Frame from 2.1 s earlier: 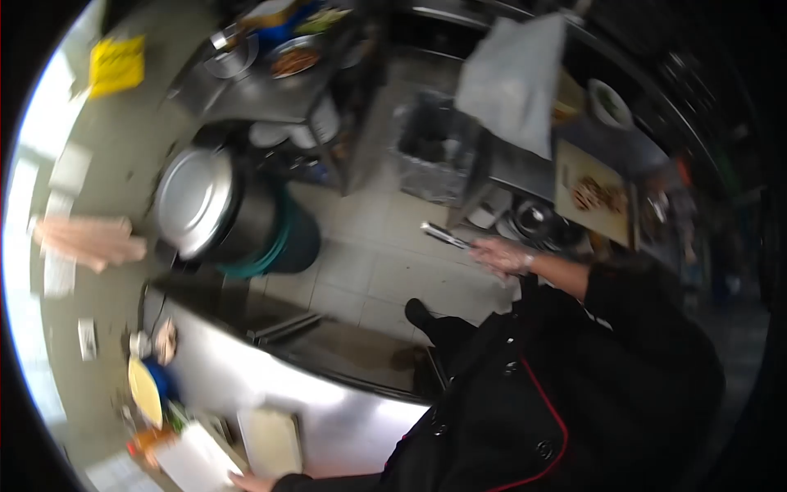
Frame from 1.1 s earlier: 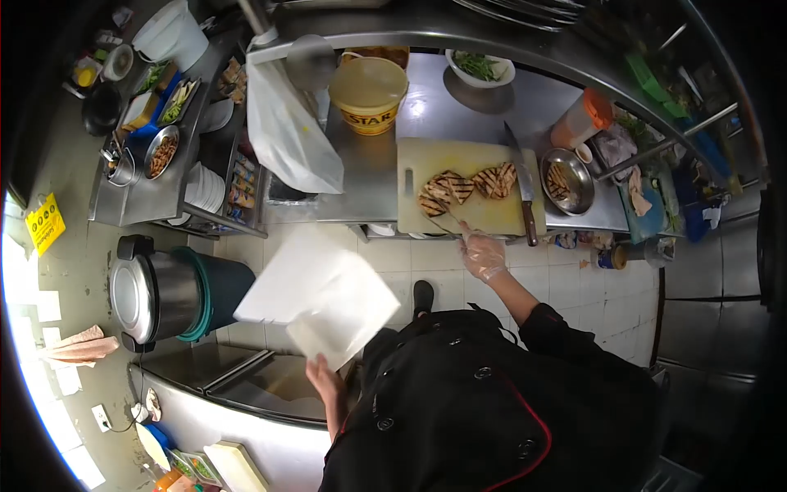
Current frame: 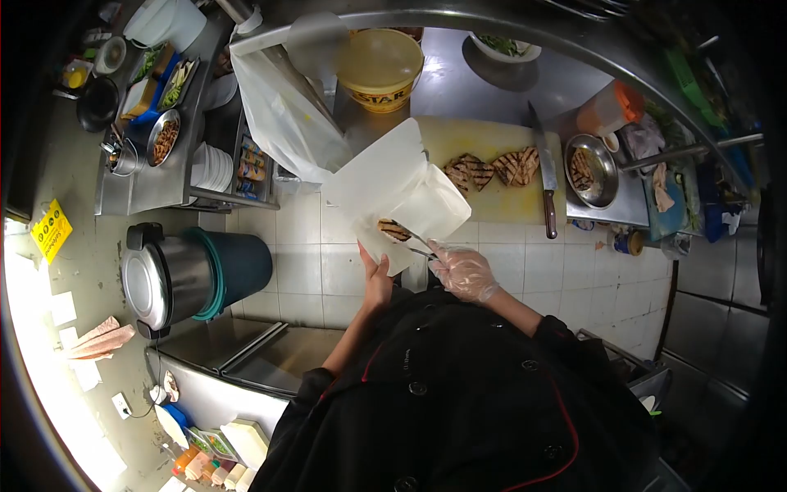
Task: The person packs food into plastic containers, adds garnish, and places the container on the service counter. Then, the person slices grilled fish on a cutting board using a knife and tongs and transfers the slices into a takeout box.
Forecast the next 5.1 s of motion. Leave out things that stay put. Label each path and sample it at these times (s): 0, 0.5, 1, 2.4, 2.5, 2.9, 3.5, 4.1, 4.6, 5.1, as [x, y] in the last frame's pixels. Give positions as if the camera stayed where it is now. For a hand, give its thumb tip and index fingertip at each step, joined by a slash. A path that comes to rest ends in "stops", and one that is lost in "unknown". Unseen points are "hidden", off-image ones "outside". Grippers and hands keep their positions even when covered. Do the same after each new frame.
metal tongs: [418, 245] [467, 229] [471, 202] [502, 212] [498, 201] [505, 182] [505, 180] [468, 208] [530, 206] [501, 201]
white paper takeout box: [398, 202] [390, 206] [375, 220] [392, 206] [390, 210] [392, 211] [405, 198] [421, 187] [411, 191] [408, 187]
small grilled fish end portion: [393, 230] [385, 246] [370, 259] [381, 247] [377, 252] [378, 252] [387, 240] [403, 226] [393, 233] [388, 231]
sliced grilled fish middle portion: [459, 173] [459, 173] [458, 172] [386, 226] [381, 231] [383, 231] [389, 217] [407, 202] [398, 212] [394, 208]
sliced grilled fish portion: [480, 173] [480, 173] [480, 173] [480, 173] [480, 173] [476, 170] [481, 166] [440, 199] [420, 204] [413, 203]
left hand: [382, 255]/[368, 237] [358, 242]/[380, 234] [347, 258]/[367, 249] [356, 241]/[375, 230] [351, 246]/[369, 234] [354, 246]/[372, 235] [367, 231]/[373, 221] [383, 219]/[389, 206] [371, 227]/[380, 215] [364, 222]/[377, 214]
right hand: [439, 267]/[435, 242] [481, 248]/[483, 217] [474, 228]/[487, 205] [504, 238]/[512, 209] [506, 225]/[513, 198] [517, 196]/[515, 174] [520, 201]/[519, 186] [493, 231]/[489, 210] [525, 225]/[537, 205] [492, 227]/[512, 220]

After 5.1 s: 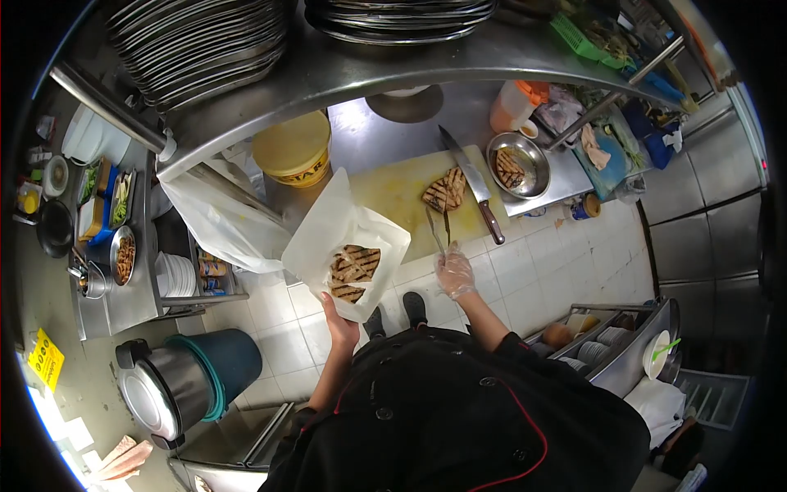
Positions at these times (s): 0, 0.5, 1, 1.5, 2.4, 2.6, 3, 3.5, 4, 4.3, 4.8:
metal tongs: [440, 230] [436, 214] [426, 217] [430, 221] [420, 232] [419, 236] [428, 242] [421, 231] [434, 217] [439, 214] [447, 221]
white paper takeout box: [350, 248] [346, 248] [337, 249] [337, 246] [339, 241] [334, 249] [327, 247] [327, 247] [332, 249] [339, 249] [348, 244]
small grilled fish end portion: [348, 293] [340, 292] [329, 292] [328, 289] [326, 283] [322, 292] [321, 291] [324, 293] [331, 294] [336, 293] [342, 285]
sliced grilled fish middle portion: [347, 271] [340, 270] [330, 270] [330, 267] [329, 262] [325, 270] [323, 269] [324, 271] [331, 272] [335, 272] [339, 266]
sliced grilled fish portion: [363, 260] [358, 259] [350, 260] [350, 257] [350, 252] [346, 260] [342, 258] [343, 258] [350, 260] [355, 258] [357, 253]
triangular grilled fish portion: [438, 194] [436, 194] [434, 194] [435, 194] [411, 204] [411, 207] [408, 205] [406, 195] [409, 188] [406, 187] [411, 197]
left hand: [322, 294]/[332, 281] [314, 291]/[326, 280] [303, 291]/[319, 280] unknown
right hand: [440, 256]/[456, 242] [419, 238]/[432, 229] [414, 236]/[426, 225] [418, 237]/[442, 220] [422, 247]/[438, 223] [421, 249]/[438, 227] [431, 258]/[432, 248] [428, 242]/[426, 257] [440, 224]/[436, 237] [441, 215]/[444, 233] [453, 225]/[453, 240]

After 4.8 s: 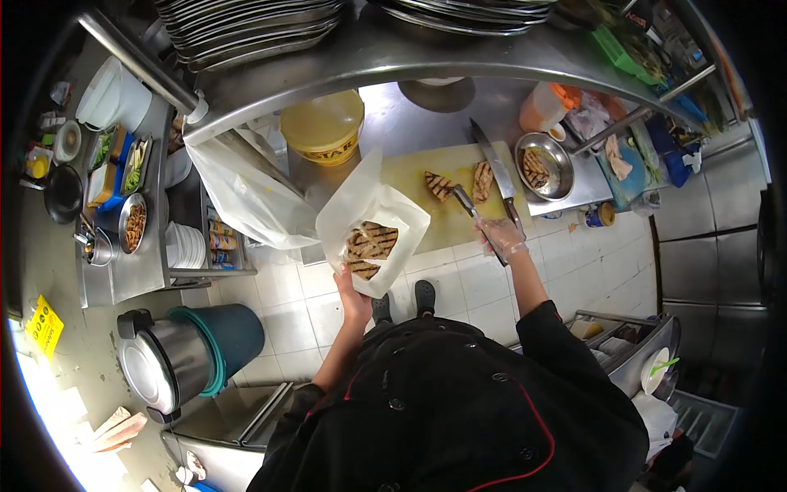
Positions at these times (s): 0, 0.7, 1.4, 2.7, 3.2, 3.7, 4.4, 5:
metal tongs: [473, 214] [445, 227] [465, 213] [445, 225] [500, 214] [493, 218] [485, 211] [445, 230]
white paper takeout box: [373, 228] [356, 225] [356, 227] [390, 213] [373, 218] [367, 216] [367, 217] [387, 209]
small grilled fish end portion: [363, 268] [353, 271] [354, 273] [385, 260] [371, 264] [364, 263] [367, 264] [378, 253]
sliced grilled fish middle portion: [362, 248] [353, 249] [353, 251] [385, 238] [369, 244] [363, 242] [365, 243] [380, 229]
sliced grilled fish portion: [381, 237] [370, 237] [371, 240] [403, 229] [385, 235] [380, 232] [381, 233] [396, 222]
triangular grilled fish portion: [439, 186] [443, 196] [449, 191] [418, 209] [395, 217] [390, 214] [390, 215] [405, 205]
small grilled fish slice: [481, 192] [481, 192] [481, 192] [481, 192] [481, 192] [481, 192] [474, 191] [429, 208]
left hand: [341, 266]/[345, 255] [328, 272]/[340, 258] [331, 273]/[336, 261] [361, 258]/[366, 247] [345, 266]/[357, 251] [337, 265]/[351, 251] [340, 266]/[352, 252] [351, 251]/[365, 239]
right hand: [479, 218]/[477, 233] [451, 250]/[470, 223] [459, 230]/[485, 209] [455, 244]/[464, 227] [498, 233]/[507, 217] [501, 238]/[502, 221] [490, 228]/[497, 217] [465, 253]/[465, 237]

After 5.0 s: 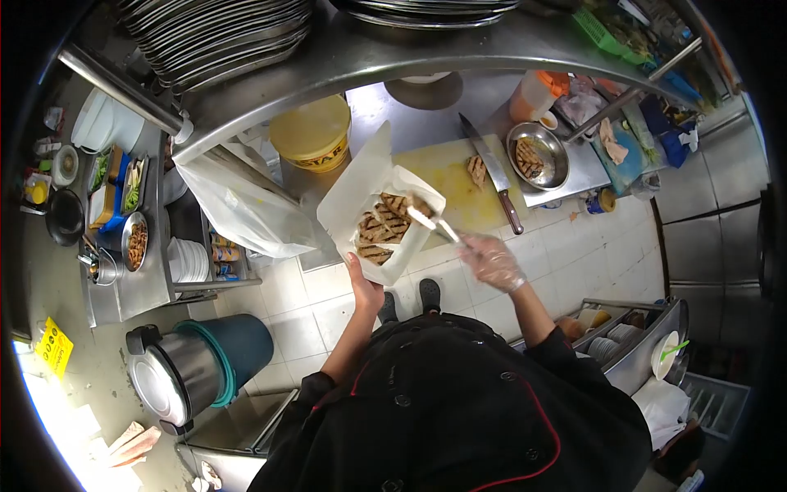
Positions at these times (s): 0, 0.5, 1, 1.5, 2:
metal tongs: [438, 228] [488, 204] [483, 195] [481, 197] [417, 254]
white paper takeout box: [380, 210] [374, 223] [372, 224] [375, 219] [395, 205]
small grilled fish end portion: [374, 255] [368, 266] [367, 269] [368, 262] [386, 251]
sliced grilled fish middle portion: [374, 231] [365, 245] [363, 246] [364, 240] hidden
triangular grilled fish portion: [397, 205] [397, 219] [395, 221] [397, 215] [421, 204]
small grilled fish slice: [421, 207] [385, 240] [382, 241] [384, 235] hidden
narrow grilled fish slice: [476, 171] [476, 171] [478, 172] [475, 177] [391, 230]
left hand: [346, 255]/[360, 242] [341, 266]/[353, 253] [338, 270]/[351, 255] [341, 263]/[351, 250] [355, 249]/[374, 237]
right hand: [460, 250]/[458, 233] [488, 230]/[501, 215] [476, 202]/[492, 198] [485, 215]/[479, 218] [435, 271]/[433, 243]

